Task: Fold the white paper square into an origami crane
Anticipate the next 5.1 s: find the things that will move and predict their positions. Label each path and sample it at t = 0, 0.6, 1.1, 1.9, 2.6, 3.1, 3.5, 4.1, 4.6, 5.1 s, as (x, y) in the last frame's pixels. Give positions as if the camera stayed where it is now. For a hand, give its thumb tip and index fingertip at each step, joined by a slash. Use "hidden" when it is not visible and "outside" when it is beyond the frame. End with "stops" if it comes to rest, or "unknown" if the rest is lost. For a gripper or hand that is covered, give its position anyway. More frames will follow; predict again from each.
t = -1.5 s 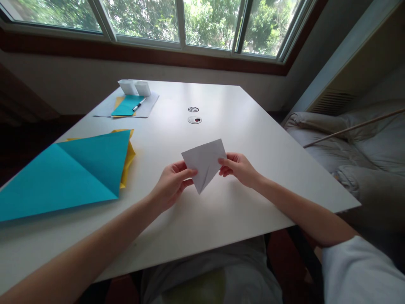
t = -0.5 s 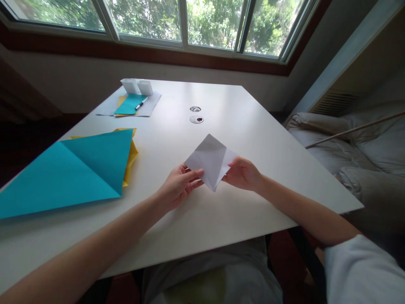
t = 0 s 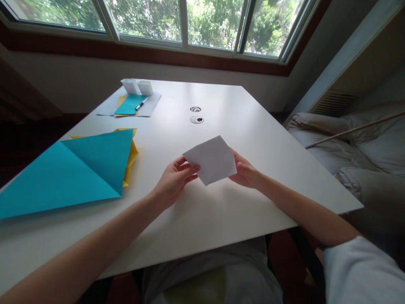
white origami paper: (211, 160) (207, 161) (209, 166) (208, 173) (208, 171) (209, 171) (209, 170) (208, 168) (209, 162) (210, 161)
left hand: (201, 166)/(200, 156) (194, 163)/(189, 160) (200, 166)/(199, 160) (195, 175)/(204, 169) (193, 172)/(203, 170) (200, 183)/(207, 178) (200, 182)/(207, 178) (199, 180)/(206, 179) (205, 188)/(213, 182) (215, 192)/(218, 178)
right hand: (236, 165)/(218, 151) (225, 168)/(224, 155) (223, 162)/(222, 160) (221, 173)/(214, 172) (219, 185)/(216, 184) (217, 185)/(216, 181) (216, 186)/(217, 181) (215, 185)/(213, 185) (218, 174)/(215, 174) (221, 162)/(218, 160)

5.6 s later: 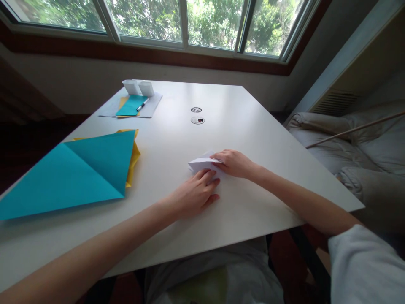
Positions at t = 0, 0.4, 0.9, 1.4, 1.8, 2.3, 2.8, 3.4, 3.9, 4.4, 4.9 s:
white origami paper: (206, 164) (211, 159) (210, 160) (211, 160) (212, 159) (210, 156) (210, 156) (210, 161) (211, 162) (210, 162) (210, 165)
left hand: (218, 196)/(219, 183) (218, 194)/(218, 188) (214, 188)/(213, 188) (203, 185)/(209, 185) (203, 183)/(214, 176) (204, 186)/(212, 181) (205, 179)/(217, 173) (199, 163)/(195, 157) (202, 168)/(206, 160) (206, 169)/(205, 158) (207, 171)/(205, 159)
right hand: (215, 164)/(211, 160) (214, 152)/(219, 156) (219, 149)/(219, 150) (229, 153)/(221, 151) (230, 163)/(227, 155) (223, 153)/(223, 148) (220, 150)/(220, 141) (219, 156)/(217, 144) (218, 160)/(218, 154) (217, 163)/(211, 156) (215, 166)/(209, 158)

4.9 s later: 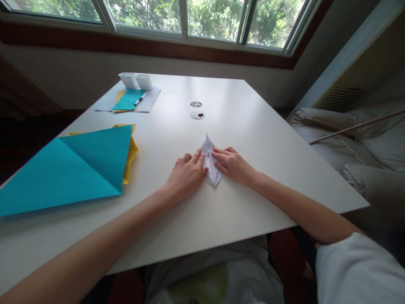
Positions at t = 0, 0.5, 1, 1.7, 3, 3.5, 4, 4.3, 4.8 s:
white origami paper: (211, 161) (210, 162) (212, 161) (212, 170) (213, 168) (214, 167) stops
left hand: (207, 168)/(205, 155) (207, 170)/(207, 161) (206, 176)/(206, 168) (197, 174)/(213, 168) (202, 175)/(210, 175) (206, 178)/(213, 173) (207, 180)/(213, 175) (212, 186)/(217, 178) (216, 193)/(218, 179)
right hand: (216, 163)/(210, 154) (215, 165)/(211, 155) (227, 153)/(217, 150) (234, 161)/(232, 159) (231, 163)/(233, 165) (227, 176)/(217, 166) (226, 176)/(220, 168) (224, 163)/(226, 160) (224, 160)/(223, 146)

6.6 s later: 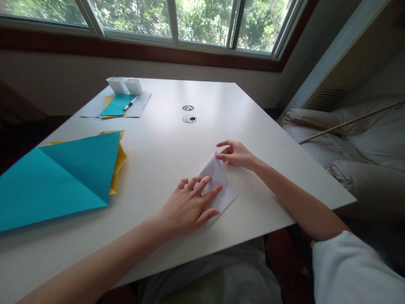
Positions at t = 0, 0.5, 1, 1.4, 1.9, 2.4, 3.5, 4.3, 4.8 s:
white origami paper: (215, 183) (201, 168) (201, 169) (203, 171) (203, 171) (202, 172) (201, 173) (205, 173) (205, 173)
left hand: (218, 211)/(223, 187) (211, 194)/(206, 180) (214, 203)/(212, 180) (214, 205)/(212, 181) (205, 200)/(198, 179) (204, 196)/(198, 179) (200, 196)/(195, 178) (206, 198)/(199, 172) (206, 198)/(198, 173)
right hand: (215, 157)/(216, 149) (213, 171)/(207, 168) (217, 168)/(203, 167) (213, 170)/(205, 168) (212, 172)/(203, 169) (212, 172)/(203, 169) (211, 173)/(202, 172) (210, 172)/(201, 164) (210, 172)/(207, 160)

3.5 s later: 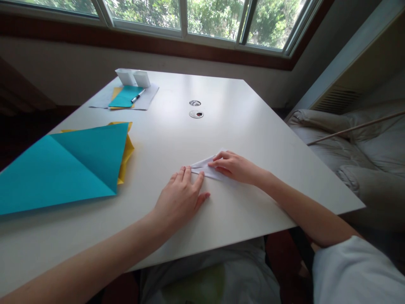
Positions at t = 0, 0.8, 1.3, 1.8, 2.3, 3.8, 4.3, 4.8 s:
white origami paper: (208, 168) (212, 168) (211, 168) (217, 167) (215, 163) (212, 159) (216, 160) (210, 152)
left hand: (207, 191)/(202, 173) (212, 193)/(206, 168) (212, 193)/(205, 168) (213, 193)/(205, 176) (223, 212)/(228, 181) (194, 178)/(205, 168) (192, 166)/(200, 164) (188, 152)/(191, 154)
right hand: (218, 169)/(209, 168) (217, 168)/(208, 159) (217, 168)/(214, 155) (228, 164)/(220, 156) (221, 161)/(212, 152) (217, 157)/(220, 145) (234, 178)/(221, 157) (230, 156)/(224, 151)

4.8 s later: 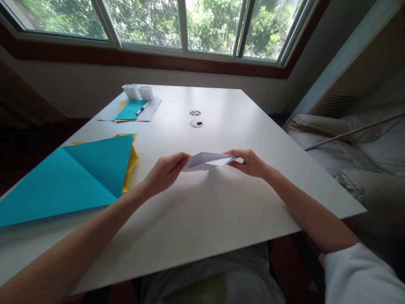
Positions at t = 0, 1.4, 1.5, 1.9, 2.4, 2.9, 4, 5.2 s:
white origami paper: (209, 160) (205, 174) (206, 174) (207, 173) (207, 171) (209, 160) (214, 164) (220, 166)
left hand: (188, 161)/(191, 163) (195, 176)/(199, 166) (197, 182)/(200, 169) (201, 193)/(203, 173) (200, 193)/(204, 173) (212, 195)/(213, 179) (220, 200)/(219, 187) (208, 192)/(217, 193)
right hand: (228, 163)/(221, 159) (222, 185)/(213, 178) (220, 188)/(212, 179) (219, 190)/(213, 176) (218, 183)/(214, 179) (222, 164)/(220, 165) (222, 154)/(226, 156) (233, 147)/(229, 142)

